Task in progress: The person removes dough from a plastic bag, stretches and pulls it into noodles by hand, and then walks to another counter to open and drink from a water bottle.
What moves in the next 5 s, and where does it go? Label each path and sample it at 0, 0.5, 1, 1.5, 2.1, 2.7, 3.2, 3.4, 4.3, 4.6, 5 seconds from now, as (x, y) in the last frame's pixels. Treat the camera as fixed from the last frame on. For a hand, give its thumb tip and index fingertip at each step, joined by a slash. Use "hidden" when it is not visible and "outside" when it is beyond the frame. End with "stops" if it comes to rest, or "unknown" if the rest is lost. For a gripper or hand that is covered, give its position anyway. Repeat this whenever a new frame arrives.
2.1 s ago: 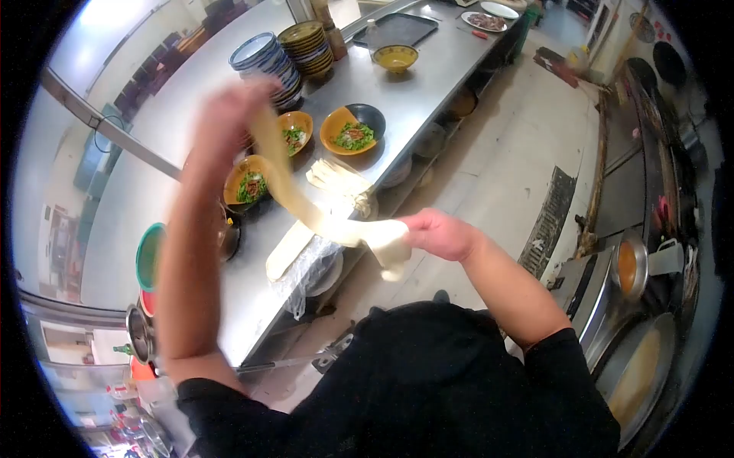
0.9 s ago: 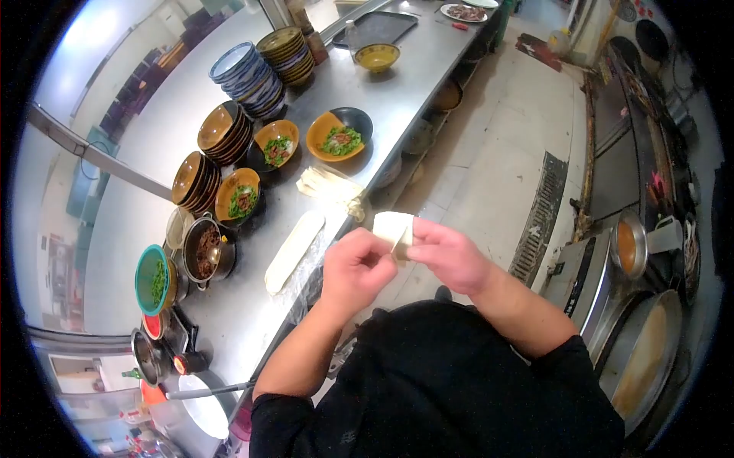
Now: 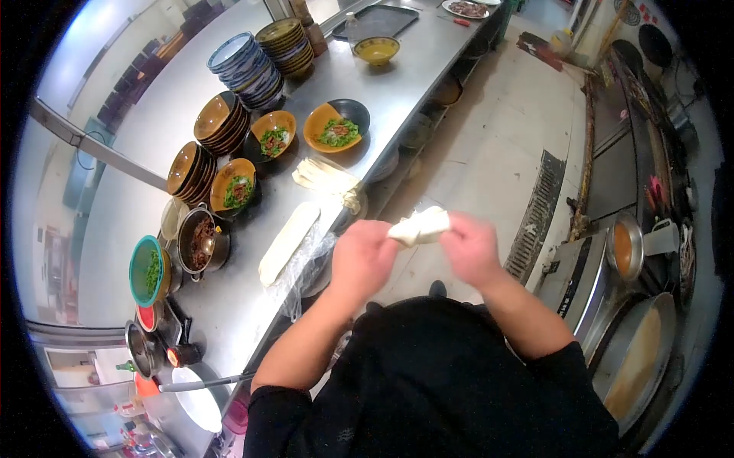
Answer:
pale dough strip pulled into noodles: (419, 227) (351, 249) (429, 244) (433, 240) (417, 242) (375, 233) (349, 232) (380, 239) (419, 236) (392, 229) (404, 250)
left hand: (390, 239)/(389, 226) (237, 152)/(243, 122) (411, 226)/(413, 216) (426, 250)/(436, 246) (418, 248)/(413, 236) (209, 196)/(231, 187) (67, 152)/(79, 119) (315, 212)/(325, 180) (326, 234)/(331, 214) (147, 227)/(149, 216) (316, 233)/(309, 186)
right hand: (439, 233)/(441, 233) (506, 260)/(496, 258) (480, 246)/(470, 237) (456, 228)/(438, 226) (450, 236)/(439, 235) (487, 247)/(484, 248) (546, 248)/(544, 249) (501, 241)/(490, 238) (508, 221)/(509, 211) (584, 217)/(580, 216) (512, 223)/(508, 223)

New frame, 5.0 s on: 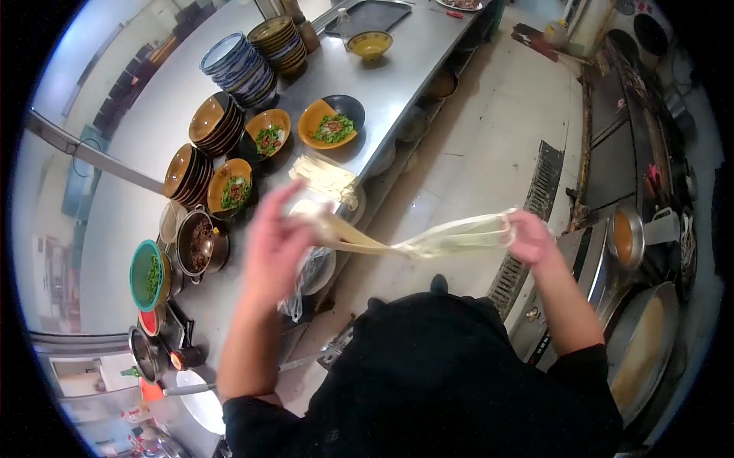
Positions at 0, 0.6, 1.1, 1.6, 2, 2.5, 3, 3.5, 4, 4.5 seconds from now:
pale dough strip pulled into noodles: (401, 245) (430, 240) (423, 233) (449, 231) (395, 268) (398, 262) (408, 253) (290, 214) (291, 225) (271, 229)
flat oblong dough strip: (292, 246) (292, 246) (292, 246) (292, 246) (292, 246) (226, 257) (207, 219) (158, 321) (147, 337) (215, 272)
left hand: (311, 231)/(302, 183) (376, 243)/(374, 217) (191, 267)/(192, 268) (429, 254)/(430, 237) (314, 261)/(299, 252) (264, 261)/(260, 263) (248, 186)/(243, 185) (218, 305)/(210, 300) (227, 333)/(222, 330) (299, 256)/(292, 248)
right hand: (511, 215)/(507, 215) (475, 236)/(477, 217) (619, 175)/(617, 173) (456, 238)/(457, 218) (419, 250)/(425, 234) (413, 257)/(418, 245) (425, 246)/(432, 236) (256, 190)/(271, 176) (327, 252)/(324, 239) (311, 274)/(303, 228)

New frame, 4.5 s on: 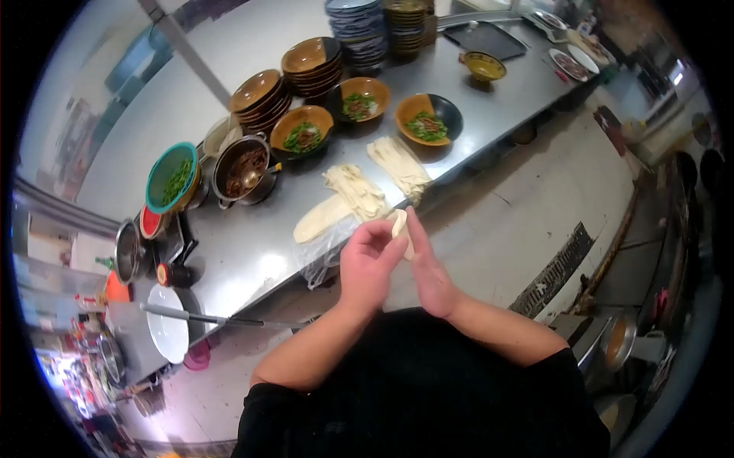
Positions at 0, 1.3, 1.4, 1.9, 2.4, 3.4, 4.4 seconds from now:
flat oblong dough strip: (400, 230) (448, 241) (451, 235) (439, 243) (467, 233) (496, 237) (478, 236)
left hand: (402, 238)/(394, 226) (466, 250)/(462, 228) (450, 243)/(445, 221) (348, 200)/(371, 185) (468, 240)/(477, 219) (504, 255)/(496, 234) (490, 237)/(478, 219)
right hand: (407, 260)/(412, 212) (475, 246)/(455, 227) (475, 246)/(455, 225) (543, 237)/(528, 220) (478, 253)/(466, 227) (532, 256)/(533, 244) (518, 240)/(508, 234)

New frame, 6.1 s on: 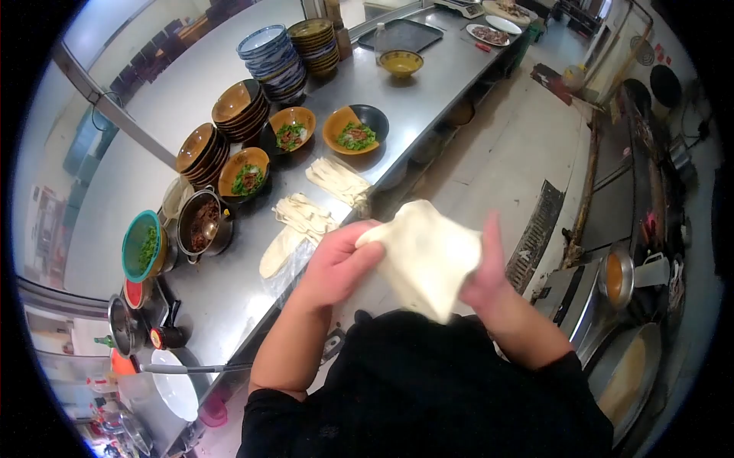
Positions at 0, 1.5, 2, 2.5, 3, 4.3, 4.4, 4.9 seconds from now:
flat oblong dough strip: (424, 256) (376, 228) (378, 238) (401, 213) (378, 174) (388, 270) (386, 232) (382, 290)
left hand: (374, 241)/(387, 235) (393, 238)/(386, 219) (290, 226)/(305, 204) (392, 231)/(390, 190) (331, 240)/(364, 224) (150, 252)/(156, 249) (163, 237)/(170, 233) (108, 273)/(115, 266)
right hand: (474, 218)/(432, 217) (406, 228)/(377, 217) (480, 195)/(455, 176) (404, 225)/(386, 208) (453, 149)/(387, 131) (601, 207)/(595, 205) (579, 193)/(572, 190) (625, 209)/(619, 208)

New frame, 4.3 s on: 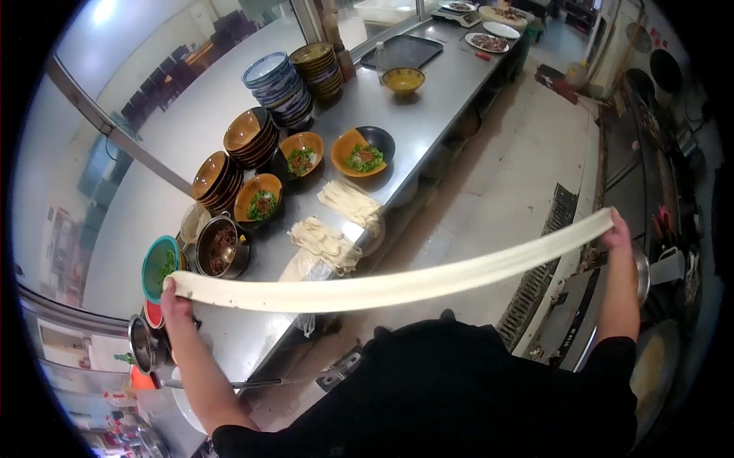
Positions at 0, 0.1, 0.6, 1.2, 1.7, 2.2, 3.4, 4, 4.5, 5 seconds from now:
flat oblong dough strip: (396, 289) (392, 253) (390, 308) (368, 273) (350, 193) (71, 78) (364, 201) (349, 167) (279, 235) (360, 135)
left hand: (170, 276)/(175, 273) (183, 262)/(189, 258) (129, 295)/(136, 289) (103, 250)/(109, 246) (72, 251)/(79, 246) (89, 262)/(94, 261) (70, 245)/(76, 238) (84, 233)/(92, 233) unknown
right hand: (610, 208)/(604, 207) (586, 197)/(579, 195) (634, 207)/(628, 207) (630, 176)/(622, 178) (659, 170)/(651, 170) (640, 187)/(633, 189) (666, 185)/(658, 188) (639, 214)/(636, 220) (509, 268)/(502, 270) (435, 270)/(431, 265)

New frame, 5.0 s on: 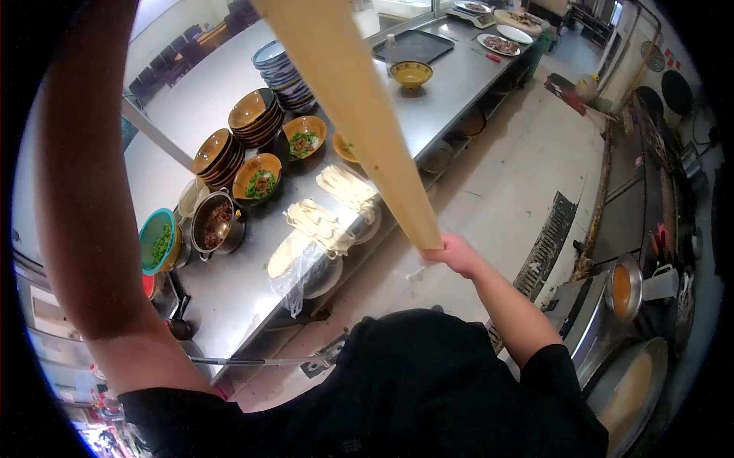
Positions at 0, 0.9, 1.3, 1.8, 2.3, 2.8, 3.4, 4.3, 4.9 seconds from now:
flat oblong dough strip: (356, 109) (428, 240) (423, 233) (419, 238) (397, 251) (396, 233) (434, 269) (416, 251) (422, 243)
right hand: (424, 258)/(421, 253) (465, 225)/(416, 235) (462, 223)/(412, 229) (420, 248)/(406, 244) (495, 253)/(480, 249) (486, 276)/(472, 275) (467, 258)/(457, 258) (431, 248)/(424, 250) (437, 258)/(440, 255)

